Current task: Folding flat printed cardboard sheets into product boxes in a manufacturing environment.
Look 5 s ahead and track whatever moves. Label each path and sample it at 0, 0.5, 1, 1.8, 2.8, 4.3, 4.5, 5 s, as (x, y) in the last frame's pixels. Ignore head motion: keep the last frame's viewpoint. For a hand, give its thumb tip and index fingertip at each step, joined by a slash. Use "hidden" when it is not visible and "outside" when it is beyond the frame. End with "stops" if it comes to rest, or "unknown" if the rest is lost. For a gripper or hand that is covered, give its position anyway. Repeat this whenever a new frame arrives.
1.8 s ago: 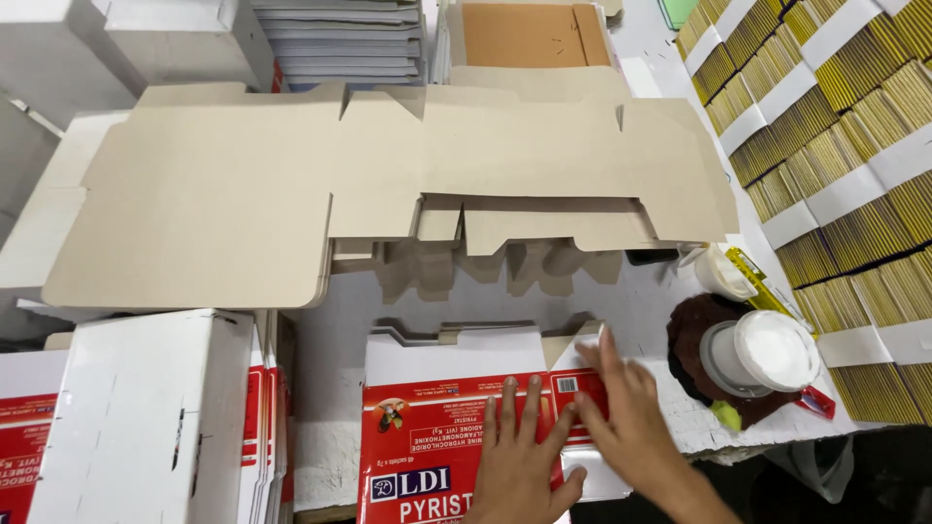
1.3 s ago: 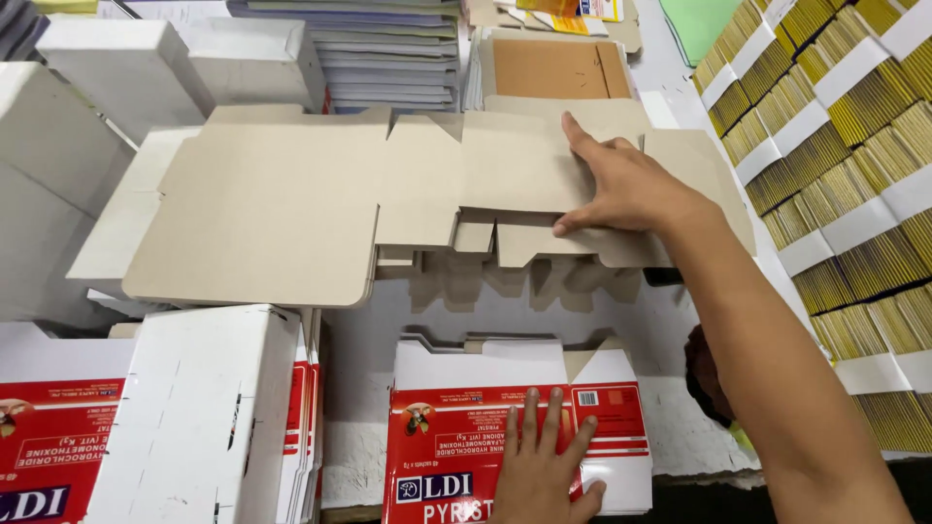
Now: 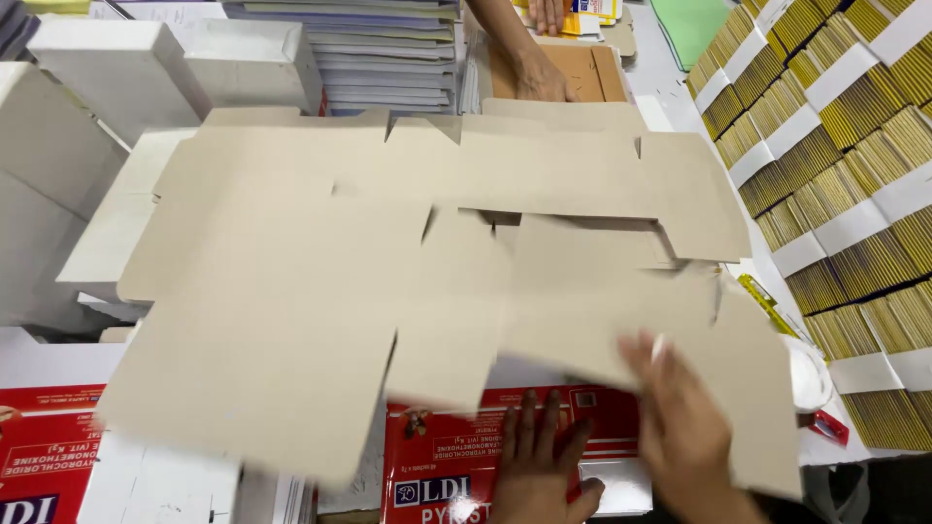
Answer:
red printed carton sheet with beige back: (451, 320) (434, 398) (540, 443) (539, 459) (540, 453) (527, 456) (529, 457) (538, 452)
right hand: (643, 381)/(655, 333) (587, 449)/(600, 397) (631, 447)/(668, 388) (618, 433)/(641, 373) (600, 435)/(619, 372) (608, 428)/(578, 403) (616, 459)/(582, 431) (719, 445)/(739, 396)

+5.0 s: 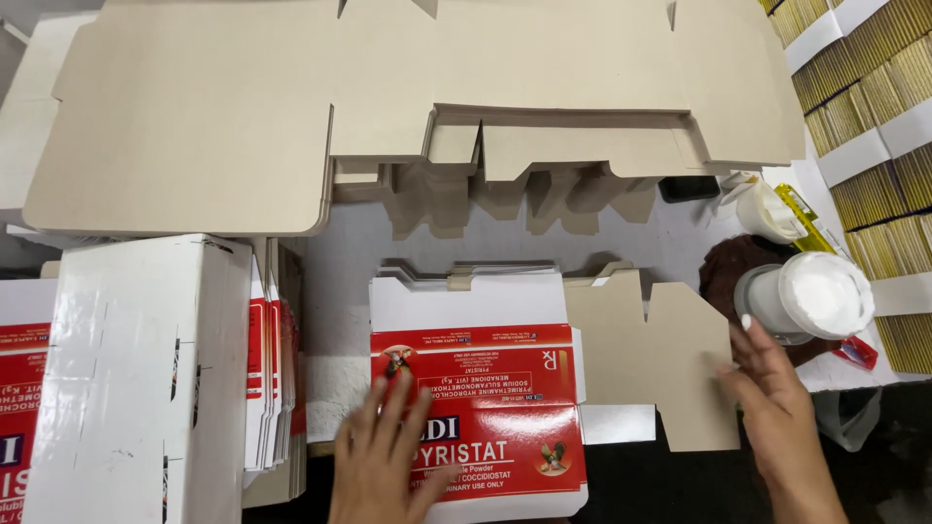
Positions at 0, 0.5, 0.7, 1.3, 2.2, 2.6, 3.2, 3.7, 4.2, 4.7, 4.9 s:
red printed carton sheet with beige back: (524, 386) (495, 393) (494, 388) (498, 389) (502, 394) (498, 390) (503, 385) (503, 385) hidden hidden hidden
red printed carton sheet with beige back: (405, 80) (405, 80) (405, 80) (405, 80) (405, 80) (405, 80) (421, 72) (535, 96) (551, 330) (514, 390) (513, 387)
left hand: (458, 482)/(426, 402) (442, 447)/(406, 376) (444, 445)/(403, 379) (441, 454)/(408, 385) (581, 377)/(541, 317) unknown
right hand: (722, 374)/(749, 322) (599, 378)/(622, 312) (595, 375)/(618, 314) (593, 371)/(617, 309) (600, 366)/(619, 310) (586, 375)/(618, 307) (579, 385)/(623, 309) (593, 383)/(629, 312) (594, 386)/(691, 347) (609, 407)/(641, 297) (600, 409)/(644, 297)

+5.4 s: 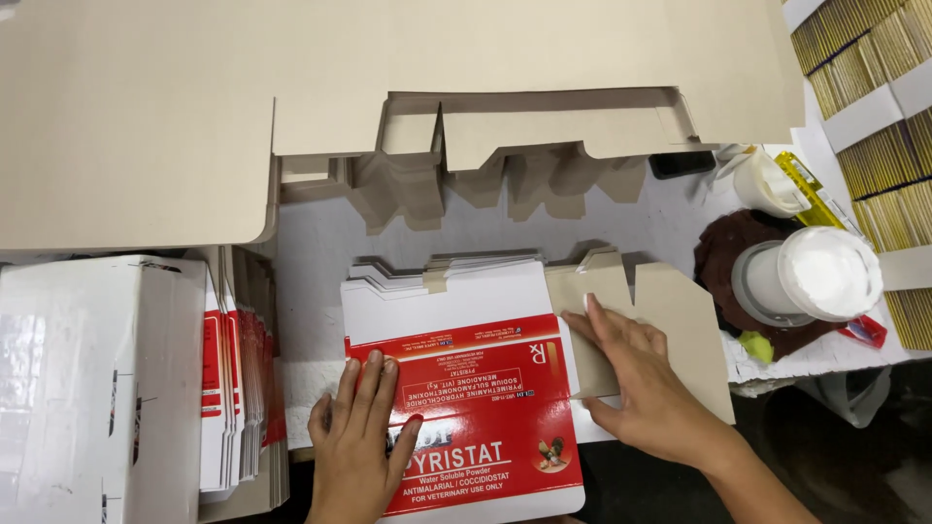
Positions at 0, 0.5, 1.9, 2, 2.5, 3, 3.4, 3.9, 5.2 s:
left hand: (415, 423)/(387, 366) (414, 422)/(387, 366) (527, 286)/(521, 269) (522, 279)/(517, 274) (521, 271)/(521, 275) stops
right hand: (583, 405)/(596, 292) (584, 403)/(598, 293) (639, 372)/(612, 314) (625, 377)/(600, 320) (601, 369)/(568, 326) (608, 394)/(580, 351) (619, 427)/(593, 383) (646, 414)/(607, 371) (610, 362)/(575, 337)

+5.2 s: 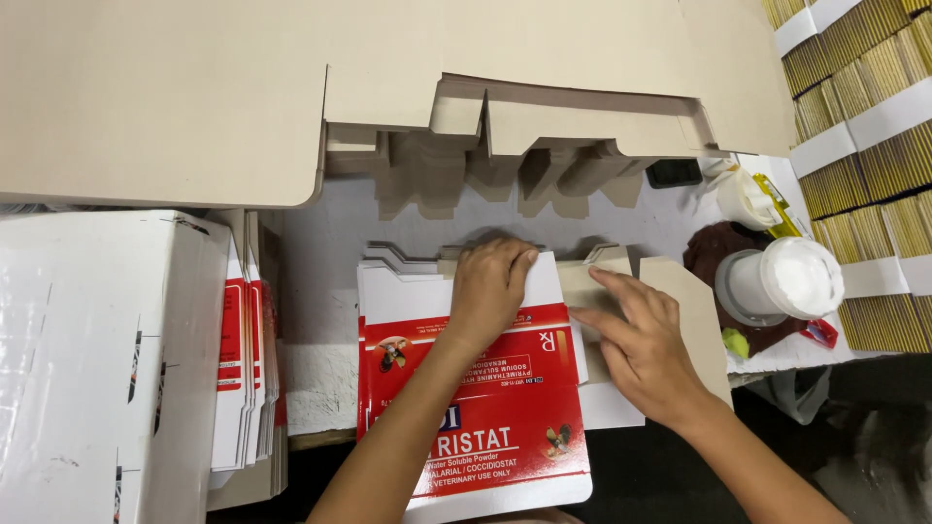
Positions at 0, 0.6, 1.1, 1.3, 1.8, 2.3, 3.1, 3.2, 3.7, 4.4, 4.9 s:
red printed carton sheet with beige back: (510, 378) (513, 376) (510, 378) (488, 373) (485, 362) (488, 363) (482, 370) (486, 370) (485, 365) (485, 359) (492, 357)
left hand: (533, 253)/(530, 256) (531, 253)/(529, 255) (541, 267)/(530, 251) (541, 270)/(531, 250) (542, 271)/(531, 247) (560, 291)/(532, 248) (575, 489)/(573, 400) (574, 448)/(582, 394) (583, 438)/(570, 391) (585, 380)/(581, 321) (587, 380)/(583, 322)
right hand: (610, 342)/(578, 317) (619, 407)/(587, 382) (689, 362)/(721, 298) (602, 383)/(612, 306) (581, 349)/(604, 287) (580, 339)/(602, 285) (587, 336)/(603, 284) (587, 336)/(603, 285) (588, 337)/(606, 285) (714, 401)/(782, 375) (715, 431)/(737, 389)

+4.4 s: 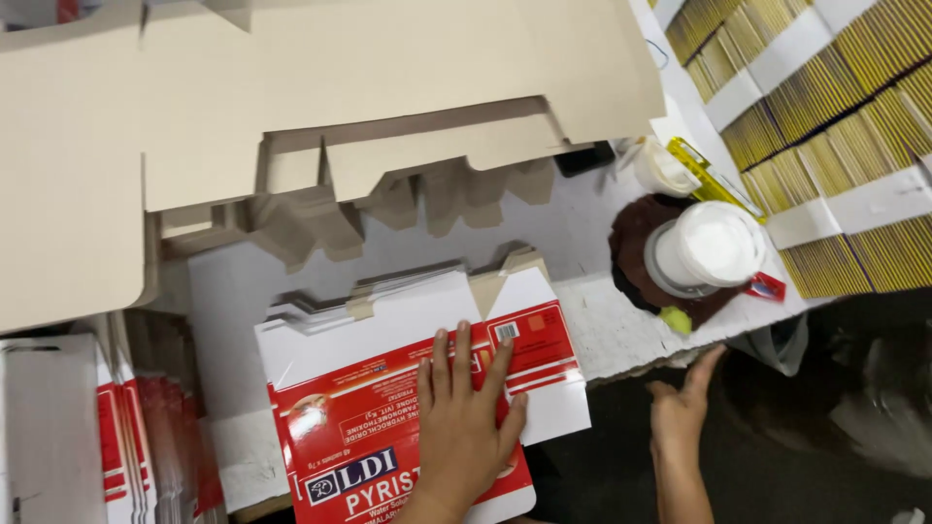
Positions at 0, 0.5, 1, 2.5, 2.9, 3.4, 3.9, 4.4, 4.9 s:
stack of folded red and white cartons: (415, 403) (415, 403) (415, 403) (497, 385) (446, 304) (449, 313) (451, 317) (495, 364) (445, 388)
left hand: (522, 399)/(506, 339) (525, 398)/(509, 339) (526, 399)/(508, 340) outside/(359, 444) (223, 405)/(249, 352) (276, 446)/(203, 368) (295, 423)/(251, 378) (333, 450)/(295, 410) (306, 403)/(315, 389)
right hand: (674, 381)/(734, 342) (684, 410)/(697, 364) (673, 417)/(688, 372) (623, 327)/(640, 264) (640, 306)/(642, 231) (596, 343)/(626, 257) (588, 335)/(612, 254) (577, 351)/(621, 239) (563, 328)/(593, 266)

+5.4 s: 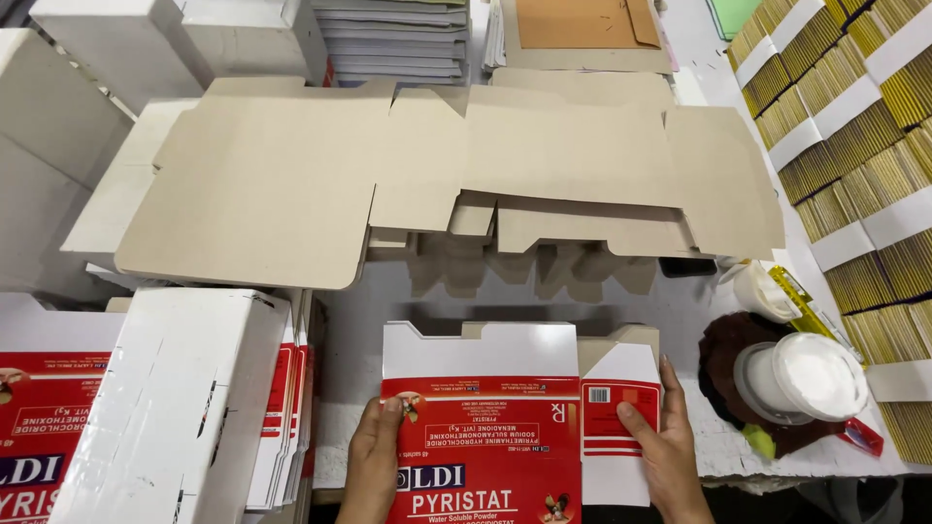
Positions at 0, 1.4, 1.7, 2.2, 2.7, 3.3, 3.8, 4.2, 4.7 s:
stack of folded red and white cartons: (513, 429) (565, 177) (555, 181) (552, 172) (554, 165) (551, 167) (498, 188) (491, 173) (497, 167)
white wrapped block with black marks: (182, 408) (182, 408) (182, 408) (182, 408) (163, 434) (127, 394) (684, 62) (593, 112) (646, 125)
left hand: (391, 398)/(411, 412) (478, 138)/(454, 93) (476, 137)/(449, 93) (243, 339)/(134, 244) (229, 406)/(104, 309) (142, 393)/outside (778, 35)/outside (691, 95)/outside (710, 63)/(609, 6)
right hand: (626, 400)/(659, 365) (682, 124)/(765, 89) (672, 156)/(751, 62) (671, 163)/(748, 73) (669, 158)/(745, 78) (668, 160)/(748, 69) (666, 157)/(742, 62) (692, 147)/(755, 57) (723, 114)/(699, 86)

